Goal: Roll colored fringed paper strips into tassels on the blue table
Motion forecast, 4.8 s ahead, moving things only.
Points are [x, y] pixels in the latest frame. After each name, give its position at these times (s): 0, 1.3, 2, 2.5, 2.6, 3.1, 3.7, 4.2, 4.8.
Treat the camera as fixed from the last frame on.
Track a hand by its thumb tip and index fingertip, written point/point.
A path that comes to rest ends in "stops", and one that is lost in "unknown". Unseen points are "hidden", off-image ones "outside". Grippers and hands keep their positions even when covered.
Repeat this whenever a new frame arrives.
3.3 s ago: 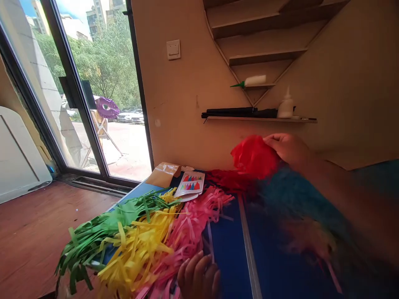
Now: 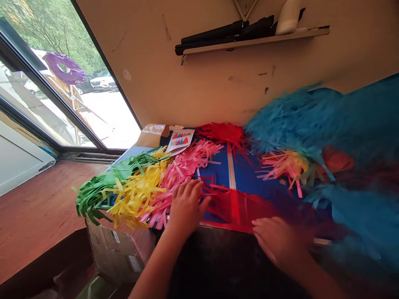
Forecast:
red fringed paper strip: [242, 209] [250, 212] [244, 205] [263, 226] [269, 228] [254, 216] [253, 209] [247, 205] [249, 203]
left hand: [210, 197]/[205, 184] [244, 228]/[244, 224] [235, 200]/[229, 203] [252, 237]/[253, 232] [257, 241]/[260, 231] [241, 227]/[243, 224] [246, 215]/[240, 218] [237, 202]/[233, 199] [232, 199]/[231, 197]
right hand: [260, 231]/[253, 232] [266, 233]/[257, 229] [254, 195]/[257, 201] [286, 268]/[270, 259] [286, 269]/[269, 257] [275, 252]/[257, 240] [261, 215]/[260, 221] [258, 198]/[262, 205] [264, 197]/[266, 202]

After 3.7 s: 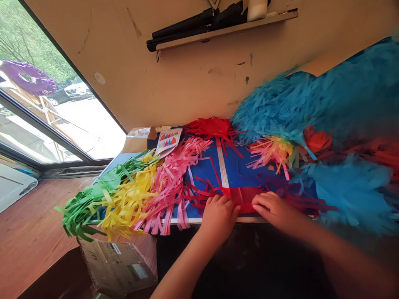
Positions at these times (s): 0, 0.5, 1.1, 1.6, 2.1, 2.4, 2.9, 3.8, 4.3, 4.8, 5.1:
red fringed paper strip: [244, 199] [240, 196] [241, 194] [237, 194] [247, 194] [244, 194] [240, 195] [257, 193] [248, 197] [251, 210] [250, 211]
left hand: [238, 206]/[234, 210] [230, 195]/[225, 193] [225, 192]/[224, 191] [215, 184]/[216, 184] [266, 221]/[240, 190] [246, 214]/[230, 190] [247, 220]/[231, 190] [270, 215]/[251, 185] [254, 222]/[234, 190] [245, 225]/[248, 217] [246, 221]/[243, 220]
right hand: [253, 204]/[252, 210] [249, 188]/[254, 194] [254, 186]/[257, 190] [257, 184]/[254, 176] [256, 182]/[253, 176] [258, 180]/[256, 171] [239, 217]/[243, 188] [257, 211]/[259, 187] [268, 211]/[260, 196] [270, 224]/[257, 220] [263, 219]/[257, 221]

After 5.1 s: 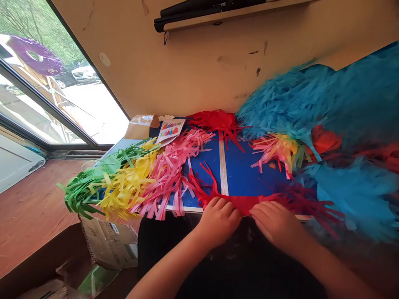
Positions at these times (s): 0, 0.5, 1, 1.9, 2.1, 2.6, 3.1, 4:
red fringed paper strip: [245, 205] [243, 200] [247, 200] [245, 198] [247, 197] [252, 199] [233, 195] [244, 207]
left hand: [240, 214]/[237, 213] [232, 198]/[229, 200] [229, 196]/[226, 198] [229, 192]/[225, 192] [224, 190]/[225, 188] [261, 230]/[247, 195] [238, 229]/[233, 192] [243, 227]/[245, 204]
right hand: [257, 214]/[251, 215] [253, 199]/[258, 204] [263, 195]/[267, 203] [262, 193]/[266, 199] [267, 191]/[266, 188] [266, 191]/[259, 187] [234, 209]/[230, 190] [250, 217]/[243, 209]

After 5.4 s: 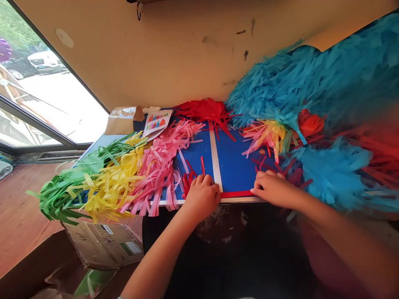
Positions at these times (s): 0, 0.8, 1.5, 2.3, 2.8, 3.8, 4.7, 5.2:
left hand: [218, 190]/[217, 194] [239, 218]/[227, 188] [224, 211]/[224, 190] [230, 202]/[231, 203] [224, 201]/[223, 201] [218, 196]/[217, 199] [235, 195]/[232, 196] [217, 194]/[217, 199]
right hand: [252, 187]/[259, 195] [261, 183]/[257, 181] [250, 207]/[251, 183] [245, 202]/[238, 199] [249, 193]/[249, 198] [255, 191]/[259, 197] [248, 193]/[248, 198] [260, 191]/[262, 199]

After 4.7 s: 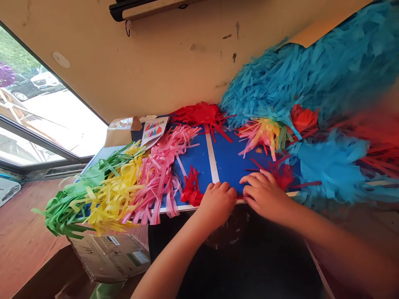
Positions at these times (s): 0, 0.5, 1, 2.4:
left hand: [234, 198]/[232, 199] [216, 198]/[217, 202] [212, 199]/[204, 195] [218, 201]/[202, 189]
right hand: [247, 194]/[248, 199] [260, 191]/[263, 199] [262, 192]/[270, 192] [254, 215]/[256, 190]

